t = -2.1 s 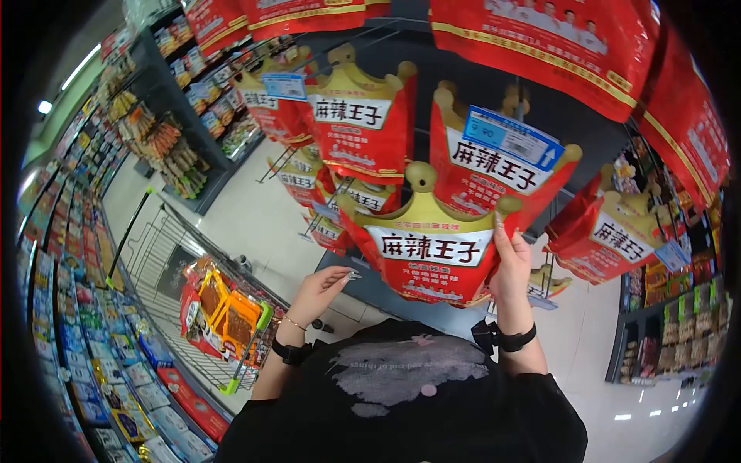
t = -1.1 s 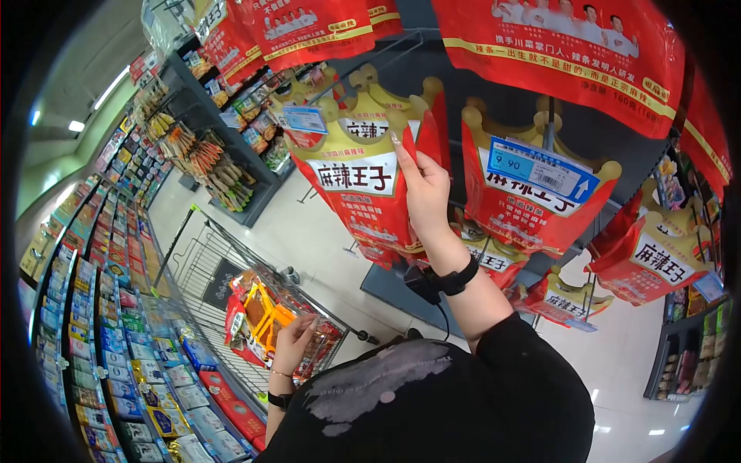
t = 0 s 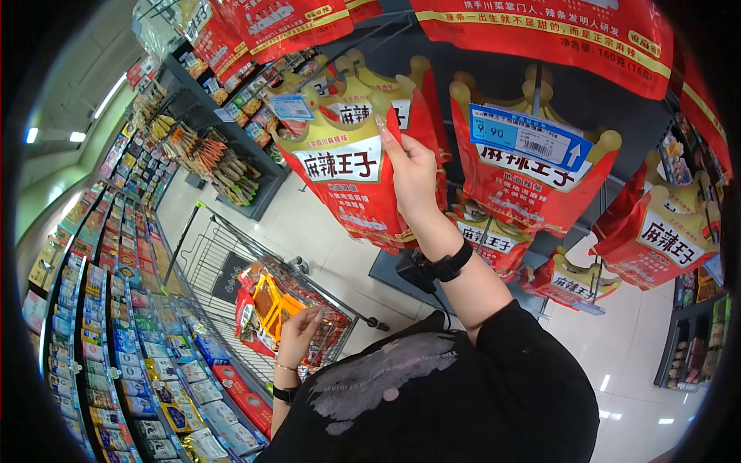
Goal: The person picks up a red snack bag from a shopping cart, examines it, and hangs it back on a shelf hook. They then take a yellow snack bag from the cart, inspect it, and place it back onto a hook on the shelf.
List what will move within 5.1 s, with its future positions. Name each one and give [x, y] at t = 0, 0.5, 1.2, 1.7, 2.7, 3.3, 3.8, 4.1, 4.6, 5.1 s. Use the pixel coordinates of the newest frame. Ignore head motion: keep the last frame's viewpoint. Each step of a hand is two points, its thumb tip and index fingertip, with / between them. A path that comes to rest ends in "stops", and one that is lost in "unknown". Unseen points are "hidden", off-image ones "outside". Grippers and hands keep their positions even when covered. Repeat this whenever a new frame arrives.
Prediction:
red crown-shaped snack bag: [345, 179] [331, 176] [343, 167] [371, 149] [376, 136] stops
red crown-shaped snack bag: [245, 313] [245, 313] [245, 313] [245, 313] [245, 313] [245, 313] [245, 313] [245, 313] [238, 309] [182, 325]
red crown-shaped snack bag: hidden hidden hidden hidden hidden hidden hidden hidden [256, 339] [199, 358]
left hand: [318, 318]/[320, 311] [321, 318]/[322, 312] [323, 315]/[324, 309] [321, 317]/[322, 309] [263, 375]/[265, 368] [237, 427]/[238, 424] [247, 440]/[248, 439] [254, 438]/[257, 439] [248, 443]/[248, 441] [219, 419]/[219, 414]
right hand: [387, 134]/[376, 141] [379, 126]/[363, 134] [388, 121]/[374, 130] [403, 112]/[395, 121] [357, 268]/[363, 247] [231, 349]/[234, 345] [239, 319]/[247, 322] [242, 323]/[248, 326] [235, 324]/[240, 325] [170, 337]/[176, 340]

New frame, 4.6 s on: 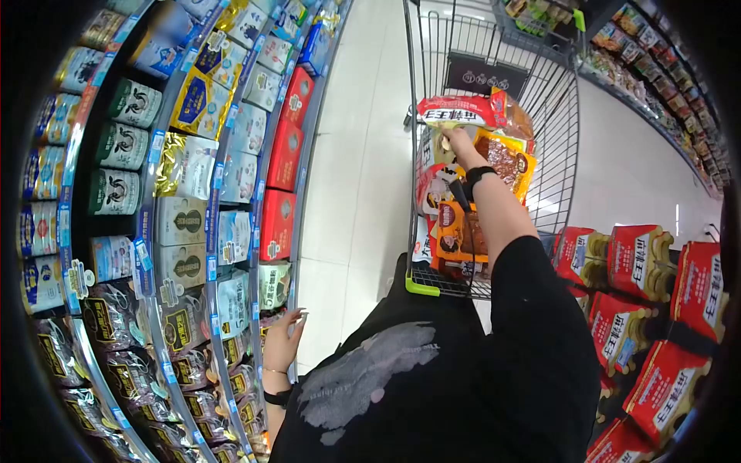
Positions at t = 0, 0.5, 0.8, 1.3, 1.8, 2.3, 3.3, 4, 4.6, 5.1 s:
red crown-shaped snack bag: [456, 113] [551, 205] [515, 385] [555, 449] outside outside [556, 424] [557, 355] outside outside
red crown-shaped snack bag: [437, 174] [536, 383] outside outside outside outside outside outside outside outside
left hand: [302, 323]/[299, 311] [307, 286]/[310, 267] [433, 299]/[467, 316] [515, 428]/[537, 410] outside outside [523, 419]/[547, 409] [551, 351]/[560, 339] outside outside
right hand: [441, 128]/[441, 134] [588, 316]/[566, 300] [543, 459]/[535, 443] outside outside outside outside/[523, 461] outside outside outside

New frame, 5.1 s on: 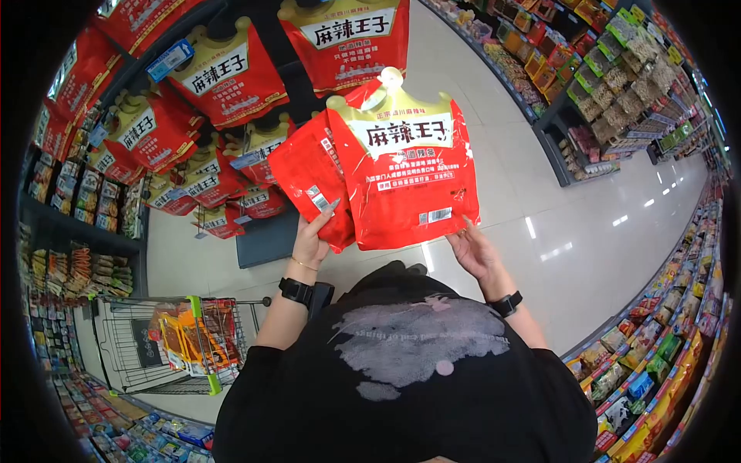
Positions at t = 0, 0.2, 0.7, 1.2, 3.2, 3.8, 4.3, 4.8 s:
red crown-shaped snack bag: [315, 174] [318, 175] [313, 169] [381, 172] [174, 245] [149, 207] [170, 251] [338, 369]
red crown-shaped snack bag: [408, 164] [412, 166] [403, 178] [262, 199] [394, 51] [371, 50] [371, 47] [390, 44]
left hand: [329, 210]/[320, 190] [336, 211]/[330, 188] [314, 205]/[317, 188] [301, 213]/[315, 205] [195, 260]/[192, 234] [174, 235]/[175, 203] [204, 288]/[199, 253] [308, 365]/[296, 329]
right hand: [470, 222]/[456, 207] [461, 210]/[449, 198] [453, 222]/[446, 209] [341, 259]/[311, 243] [424, 80]/[426, 71] [404, 73]/[398, 64] [405, 64]/[396, 57] [420, 51]/[406, 49]

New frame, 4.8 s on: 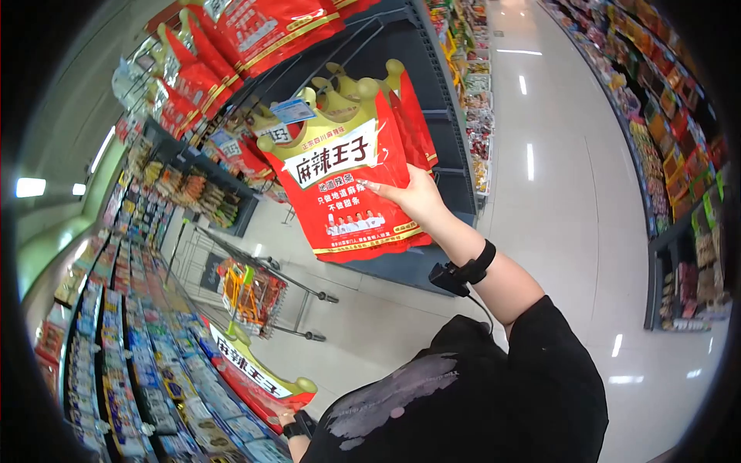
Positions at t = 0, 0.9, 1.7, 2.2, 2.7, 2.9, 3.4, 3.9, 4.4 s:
red crown-shaped snack bag: [252, 373] outside [325, 367] [353, 317] [344, 322] [341, 323] [338, 321] [309, 318] [248, 294]
red crown-shaped snack bag: [344, 176] [348, 174] [346, 176] [349, 171] [364, 144] [368, 135] [377, 128] [367, 124] [367, 124]
left hand: [241, 359]/[244, 339] outside [353, 436]/[341, 418] [366, 390]/[357, 371] [365, 400]/[351, 379] [360, 399]/[349, 379] [357, 398]/[343, 377] [324, 379]/[318, 361] [282, 357]/[268, 339]
right hand: [372, 187]/[377, 174] [383, 170]/[379, 162] [380, 169]/[375, 161] [379, 169]/[374, 160] [388, 150]/[390, 142] [393, 137]/[397, 130] [401, 136]/[405, 128] [389, 225]/[383, 190] [274, 315]/[269, 302]

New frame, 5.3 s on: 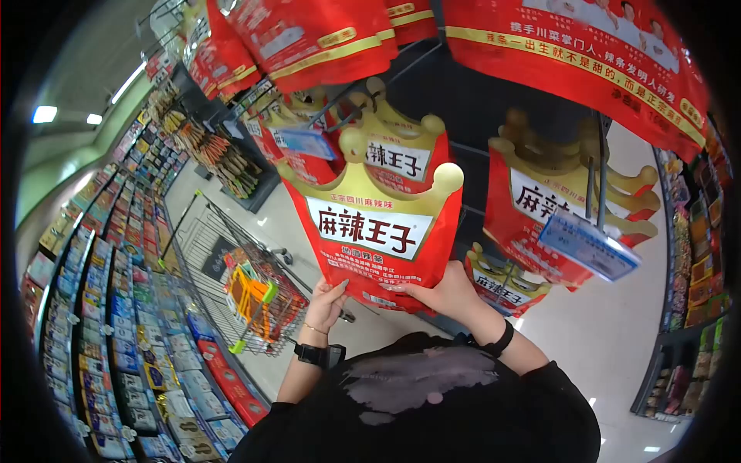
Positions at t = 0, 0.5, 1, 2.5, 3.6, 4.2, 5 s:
red crown-shaped snack bag: [368, 234] [358, 223] [353, 219] [373, 206] [396, 181] [392, 172] [391, 166]
left hand: [339, 281]/[340, 268] [314, 223]/[325, 215] [303, 218]/[315, 213] [316, 210]/[330, 208] [345, 181]/[356, 178] [282, 274]/[293, 268] [201, 390]/[208, 387]
right hand: [402, 290]/[408, 261] [397, 270]/[399, 247] [390, 249]/[382, 237] [402, 235]/[397, 223] [429, 203]/[430, 199] [428, 191]/[435, 177] [278, 277]/[281, 260]

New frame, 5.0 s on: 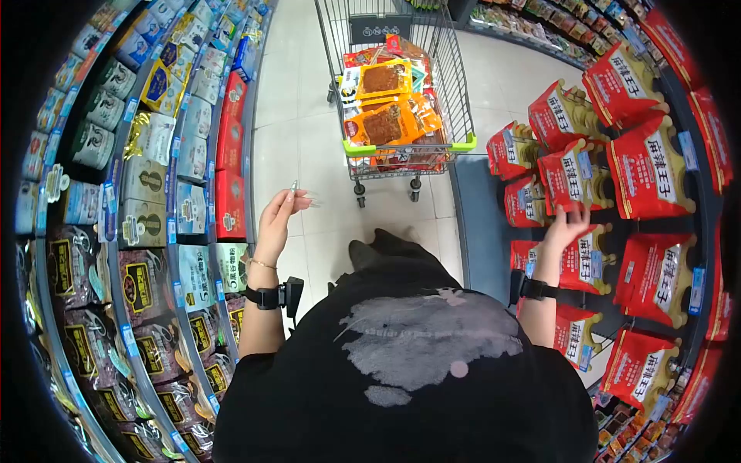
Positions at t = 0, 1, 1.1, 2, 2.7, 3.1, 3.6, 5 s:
bunch of yellow snack bags: [380, 79] [373, 77] [370, 81] [393, 28] [431, 91] [466, 234] [493, 370] [437, 136]
left hand: [290, 193]/[304, 193] [242, 112]/[257, 118] [244, 107]/[259, 113] [352, 24]/[390, 43] [406, 83]/[426, 80] [446, 239]/[470, 218] [482, 366]/[498, 362] [344, 71]/[344, 62]
right hand: [563, 206]/[583, 204] [384, 81]/[396, 87] [382, 85]/[389, 97] [379, 52]/[377, 47] [426, 229]/[445, 222] [469, 366]/[483, 352] [473, 409]/[480, 400] [429, 145]/[439, 148]

